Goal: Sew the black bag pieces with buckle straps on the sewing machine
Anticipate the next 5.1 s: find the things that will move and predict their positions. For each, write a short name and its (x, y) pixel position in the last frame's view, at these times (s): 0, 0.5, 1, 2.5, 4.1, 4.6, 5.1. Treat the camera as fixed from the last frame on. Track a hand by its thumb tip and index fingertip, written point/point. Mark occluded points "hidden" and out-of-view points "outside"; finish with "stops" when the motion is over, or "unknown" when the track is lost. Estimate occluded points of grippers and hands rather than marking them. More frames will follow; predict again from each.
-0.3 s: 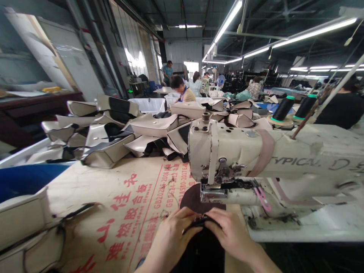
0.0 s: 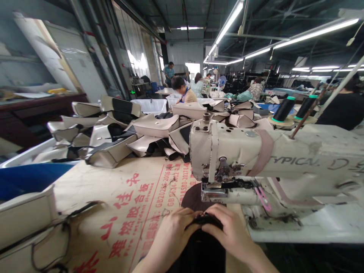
black and beige bag with buckle strap: (200, 249) (200, 252) (204, 251) (191, 260) (199, 262) (204, 239) (202, 252)
left hand: (200, 222)/(204, 220) (199, 228)/(200, 224) (202, 218)/(194, 236) (190, 230)/(200, 222) (197, 227)/(203, 225) (197, 225)/(202, 224) (197, 240)/(201, 238)
right hand: (206, 224)/(204, 219) (206, 225)/(210, 230) (205, 233)/(208, 234) (210, 230)/(203, 226) (212, 229)/(207, 228) (212, 224)/(208, 227) (209, 232)/(205, 234)

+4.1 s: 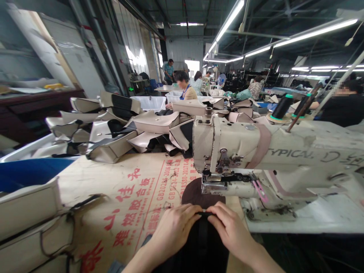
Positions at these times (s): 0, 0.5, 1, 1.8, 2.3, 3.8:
black and beige bag with buckle strap: (199, 246) (203, 226) (202, 237) (199, 266) (206, 247) (204, 256)
left hand: (198, 216)/(203, 214) (197, 214)/(202, 214) (198, 226)/(201, 225) (200, 226)/(204, 227) (201, 223)/(206, 222) (201, 221)/(206, 219)
right hand: (212, 217)/(207, 217) (211, 213)/(207, 216) (209, 220)/(205, 222) (211, 225)/(206, 226) (213, 221)/(209, 224) (213, 219)/(209, 219)

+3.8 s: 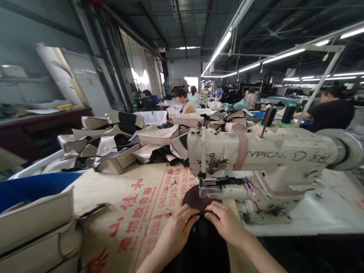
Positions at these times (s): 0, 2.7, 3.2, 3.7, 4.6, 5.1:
black and beige bag with buckle strap: (200, 246) (160, 202) (151, 197) (157, 193) stops
right hand: (208, 215)/(204, 216) (201, 188)/(194, 191) stops

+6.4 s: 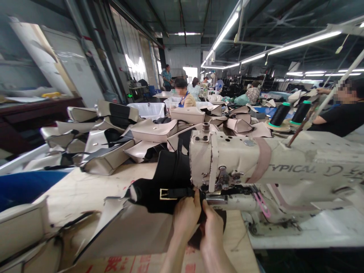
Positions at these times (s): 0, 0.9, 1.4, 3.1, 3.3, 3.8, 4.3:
black and beige bag with buckle strap: (148, 209) (151, 206) (150, 207) (153, 199) (153, 198) (154, 194) (154, 194)

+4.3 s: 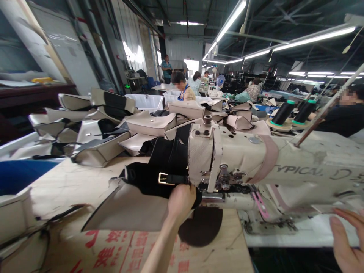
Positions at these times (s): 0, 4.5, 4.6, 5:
black and beige bag with buckle strap: (147, 191) (103, 224) (92, 241) (93, 248)
left hand: (191, 188)/(191, 196) (140, 222)/(147, 205) (142, 234)/(149, 216) (149, 233)/(152, 217)

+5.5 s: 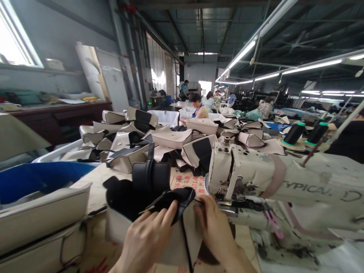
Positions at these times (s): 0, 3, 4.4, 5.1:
black and beige bag with buckle strap: (152, 214) outside (217, 268) outside
right hand: (201, 212)/(199, 198) outside/(229, 251) (233, 253)/(226, 244) (237, 257)/(227, 247)

